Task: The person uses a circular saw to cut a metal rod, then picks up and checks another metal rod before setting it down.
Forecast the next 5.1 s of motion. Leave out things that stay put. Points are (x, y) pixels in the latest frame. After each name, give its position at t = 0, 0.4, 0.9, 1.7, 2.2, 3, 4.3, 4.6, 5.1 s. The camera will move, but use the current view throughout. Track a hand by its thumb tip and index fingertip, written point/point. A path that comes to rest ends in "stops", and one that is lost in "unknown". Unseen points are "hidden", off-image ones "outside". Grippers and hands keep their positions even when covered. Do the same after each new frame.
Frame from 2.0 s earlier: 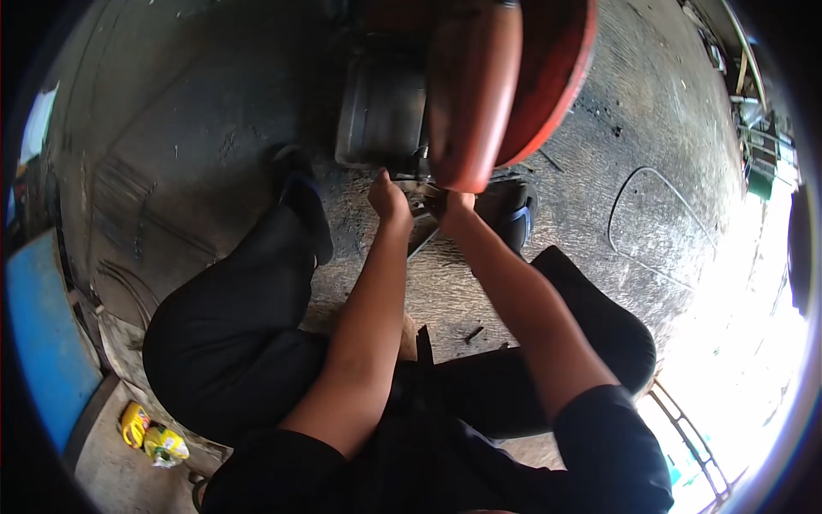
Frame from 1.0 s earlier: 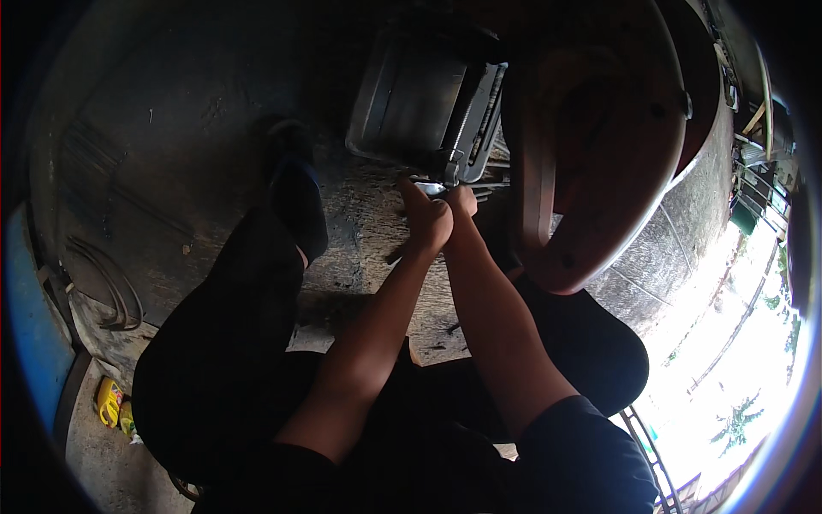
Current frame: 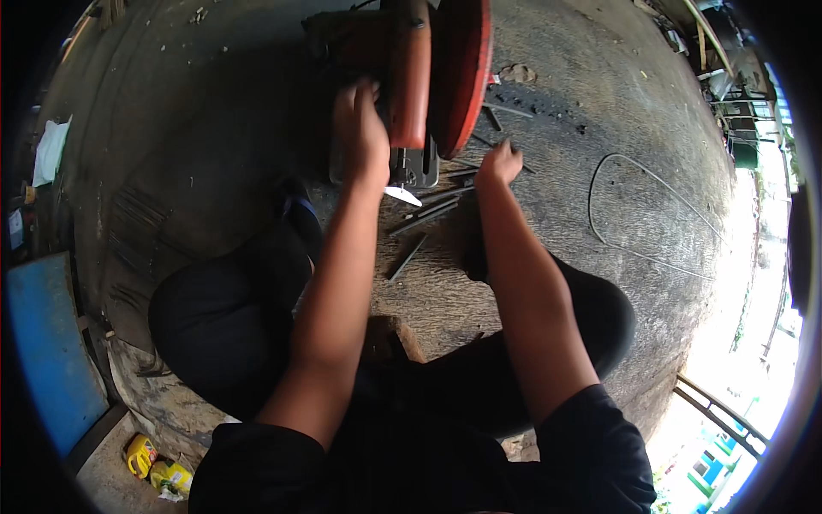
red circular chop saw: (430, 77) (435, 45) (444, 19) (447, 14) (443, 35) (441, 38) (437, 54) stops
left hand: (363, 84)/(369, 80) (428, 69)/(407, 71) outside outside outside (433, 49)/(417, 53) (428, 83)/(401, 74) stops
right hand: (505, 142)/(500, 147) (460, 59)/(500, 26) outside outside outside (465, 46)/(495, 10) (456, 76)/(489, 42) stops

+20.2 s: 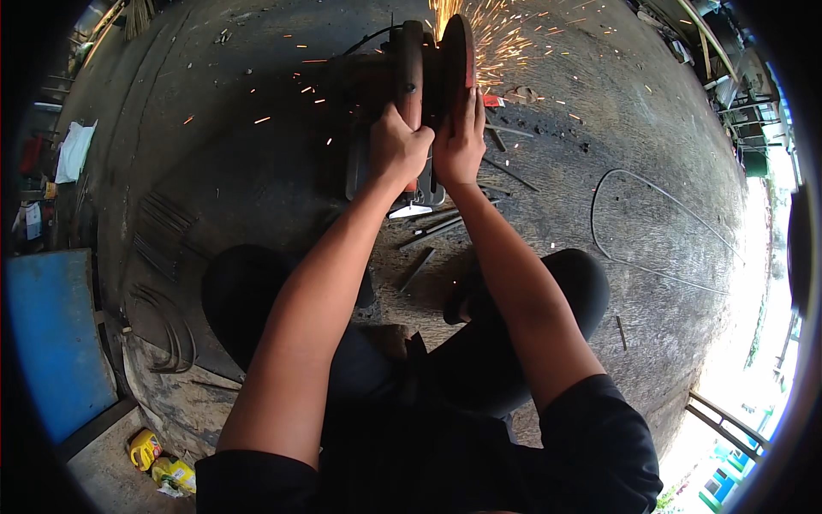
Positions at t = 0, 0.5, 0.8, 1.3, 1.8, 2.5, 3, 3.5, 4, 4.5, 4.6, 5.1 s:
red circular chop saw: (433, 93) (433, 94) (432, 94) (431, 106) (429, 96) (433, 75) (437, 81) (435, 98) (437, 94) (439, 99) stops
left hand: (423, 128)/(404, 114) (423, 128)/(403, 114) (423, 129)/(403, 115) (422, 143)/(403, 127) (427, 119)/(405, 122) (446, 40)/(433, 67) (445, 50)/(431, 71) (433, 50)/(422, 74) (440, 57)/(425, 80) (439, 59)/(422, 77) stops
right hand: (449, 117)/(474, 86) (449, 117)/(474, 87) (450, 119)/(474, 87) (446, 131)/(471, 102) (495, 100)/(510, 85) (405, 245)/(407, 238) (398, 221)/(396, 215) (394, 216)/(407, 208) (423, 214)/(419, 214) (396, 223)/(401, 222) (402, 214)/(406, 216) (347, 259)/(350, 256)

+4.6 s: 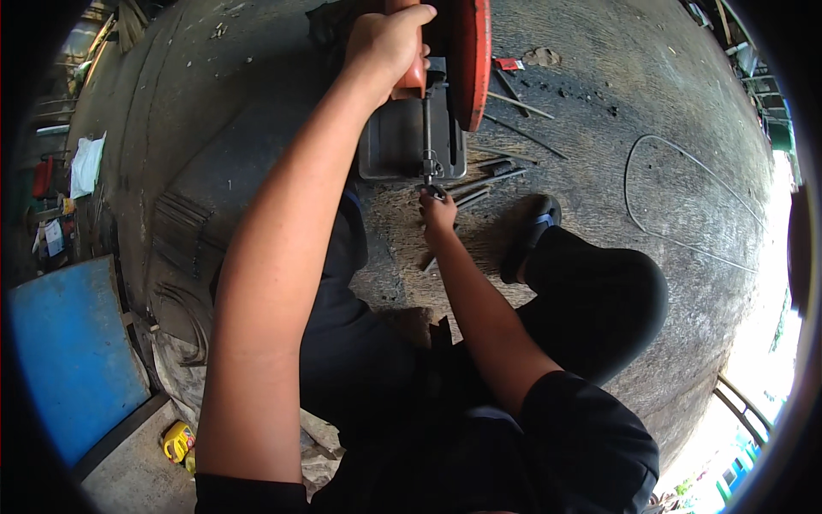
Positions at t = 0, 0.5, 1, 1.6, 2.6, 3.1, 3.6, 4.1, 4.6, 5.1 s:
red circular chop saw: (443, 58) (446, 61) (446, 60) (446, 64) (445, 62) (447, 60) (459, 54) (453, 31) (449, 31) (438, 3)
thin metal rod: (520, 105) (520, 105) (520, 105) (520, 105) (520, 105) (520, 105) (520, 105) (520, 93) (631, 80) outside
metal vise crank handle: (433, 191) (429, 189) (429, 189) (435, 188) (427, 193) (416, 205) (427, 195) stops
left hand: (437, 14)/(419, 36) (434, 13)/(419, 35) (434, 14)/(418, 31) (426, 9)/(418, 34) (433, 13)/(421, 36) (434, 13)/(421, 33) (421, 13)/(409, 30) (404, 11)/(397, 27) (414, 18)/(402, 31) (533, 45)/(519, 17)
right hand: (422, 190)/(426, 191) (366, 241)/(370, 237) (390, 245)/(390, 231) (430, 184)/(445, 179) (399, 229)/(410, 222) (414, 217)/(407, 208) (509, 148)/(508, 148) (510, 101)/(508, 105) (626, 78)/(623, 84) (633, 31)/(624, 35)

